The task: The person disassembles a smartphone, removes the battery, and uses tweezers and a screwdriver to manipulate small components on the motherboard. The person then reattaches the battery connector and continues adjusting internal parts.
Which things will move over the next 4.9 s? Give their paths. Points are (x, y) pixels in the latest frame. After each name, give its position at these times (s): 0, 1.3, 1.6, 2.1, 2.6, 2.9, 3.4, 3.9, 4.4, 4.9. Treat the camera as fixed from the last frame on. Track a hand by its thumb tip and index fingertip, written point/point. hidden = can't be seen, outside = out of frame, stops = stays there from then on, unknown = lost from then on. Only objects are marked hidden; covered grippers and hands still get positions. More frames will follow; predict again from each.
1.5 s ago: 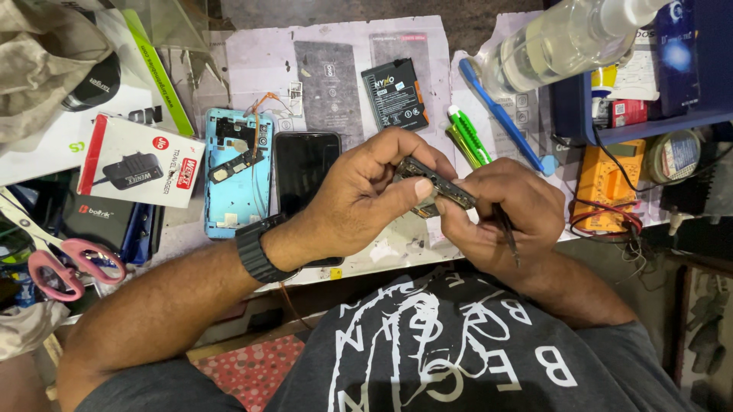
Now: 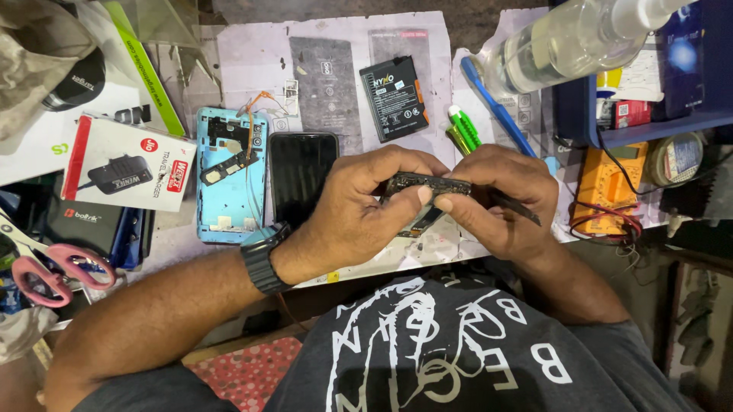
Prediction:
opened smartphone chassis with motherboard: (426, 200) (422, 218) (423, 219) (425, 215) (424, 209) (414, 182) (390, 165) (397, 179) (401, 202) (399, 205)
metal tweezers: (512, 205) (509, 250) (507, 249) (502, 234) (503, 193) (486, 190) (464, 186) (452, 198) stops
yellow-green precision screwdriver: (458, 141) (458, 141) (458, 141) (458, 141) (458, 141) (458, 141) (458, 141) (469, 146) (468, 160) (452, 151)
left hand: (427, 191)/(435, 180) (436, 220)/(439, 201) (433, 220)/(436, 202) (431, 213)/(435, 194) (410, 195)/(423, 183) (397, 163)/(410, 139) (369, 136)/(379, 93) (388, 158)/(404, 110) (392, 184)/(410, 134) (391, 190)/(412, 137)
right hand: (442, 201)/(454, 184) (447, 218)/(452, 200) (447, 218)/(451, 200) (442, 211)/(456, 177) (450, 189)/(471, 150) (495, 193)/(492, 193) (465, 180)/(480, 168) (477, 168)/(472, 136) (488, 178)/(558, 146) (468, 173)/(530, 143)

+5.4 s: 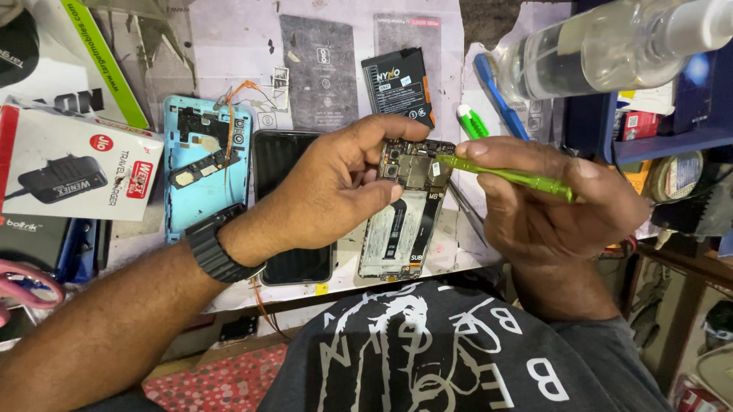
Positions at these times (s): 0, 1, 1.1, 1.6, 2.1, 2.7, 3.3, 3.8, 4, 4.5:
yellow-green precision screwdriver: (504, 175) (470, 177) (469, 177) (468, 173) (483, 174) (491, 182) (487, 182) (487, 185) (485, 184) (485, 174)
left hand: (394, 191)/(423, 134) (393, 181)/(421, 127) (394, 184)/(422, 131) (393, 183)/(418, 129) (394, 184)/(424, 129) (391, 185)/(429, 127) (400, 177)/(426, 124) stops
right hand: (493, 181)/(575, 163) (476, 203)/(499, 184) (491, 214)/(506, 188) (492, 208)/(506, 201) (533, 219)/(547, 201) (528, 231)/(553, 219) (528, 240)/(549, 216) (524, 240)/(545, 221) (514, 221)/(556, 208) (506, 212)/(558, 192)

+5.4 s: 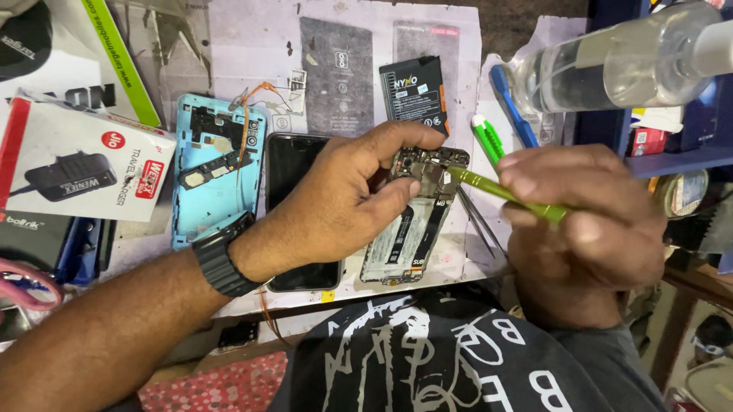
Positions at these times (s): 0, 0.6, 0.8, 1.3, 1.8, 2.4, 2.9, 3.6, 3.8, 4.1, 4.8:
opened smartphone chassis with motherboard: (412, 214) (408, 189) (398, 157) (398, 160) (409, 227) (408, 222) (410, 213) (395, 154) (393, 158) (410, 211) (417, 215)
metal tweezers: (480, 222) (480, 222) (480, 222) (480, 222) (480, 222) (480, 222) (480, 222) (480, 222) (493, 207) (600, 235) (548, 241)
yellow-green precision screwdriver: (502, 191) (593, 209) (507, 241) (467, 234) (599, 243) (489, 215) (546, 209) (448, 241) stops
small black plastic phone bracket: hidden hidden (438, 204) (453, 192) (463, 203) stops
left hand: (411, 186)/(438, 139) (402, 157)/(421, 116) (380, 112)/(377, 106) (375, 131)/(374, 128) (415, 202)/(444, 156) (416, 198)/(431, 150) (413, 181)/(430, 141) (382, 123)/(390, 81) (379, 130)/(389, 92) (405, 179)/(427, 137) (417, 185)/(433, 141)
right hand: (537, 236)/(573, 216) (595, 233)/(652, 207) (476, 238)/(484, 210) (444, 238)/(449, 216) (546, 199)/(541, 189) (439, 192)/(449, 172) (510, 197)/(507, 185) (461, 227)/(471, 198) (482, 227)/(492, 189) (547, 222)/(554, 190) (499, 210)/(528, 215)

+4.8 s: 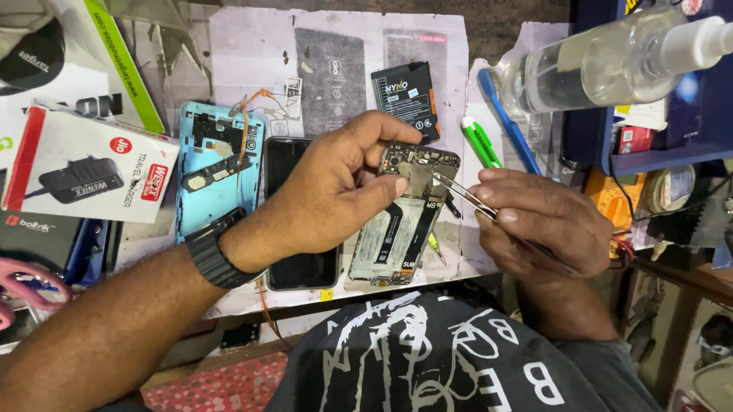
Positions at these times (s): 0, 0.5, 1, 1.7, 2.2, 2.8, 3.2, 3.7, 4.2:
opened smartphone chassis with motherboard: (403, 214) (401, 212) (400, 211) (393, 208) (364, 147) (373, 156) (380, 163) (389, 171) (406, 198)
metal tweezers: (504, 222) (505, 224) (510, 221) (514, 220) (489, 248) (440, 249) (496, 278) (489, 215) (475, 194)
left hand: (403, 185)/(416, 142) (401, 186)/(414, 140) (398, 184)/(414, 142) (397, 177)/(411, 133) (344, 100)/(330, 120) unknown
right hand: (482, 207)/(509, 211) (480, 202)/(507, 206) (476, 200)/(506, 204) (487, 211)/(513, 203) (474, 249)/(493, 242) (435, 250)/(447, 249) (468, 272)/(484, 263) (470, 246)/(494, 209) (476, 213)/(483, 186)

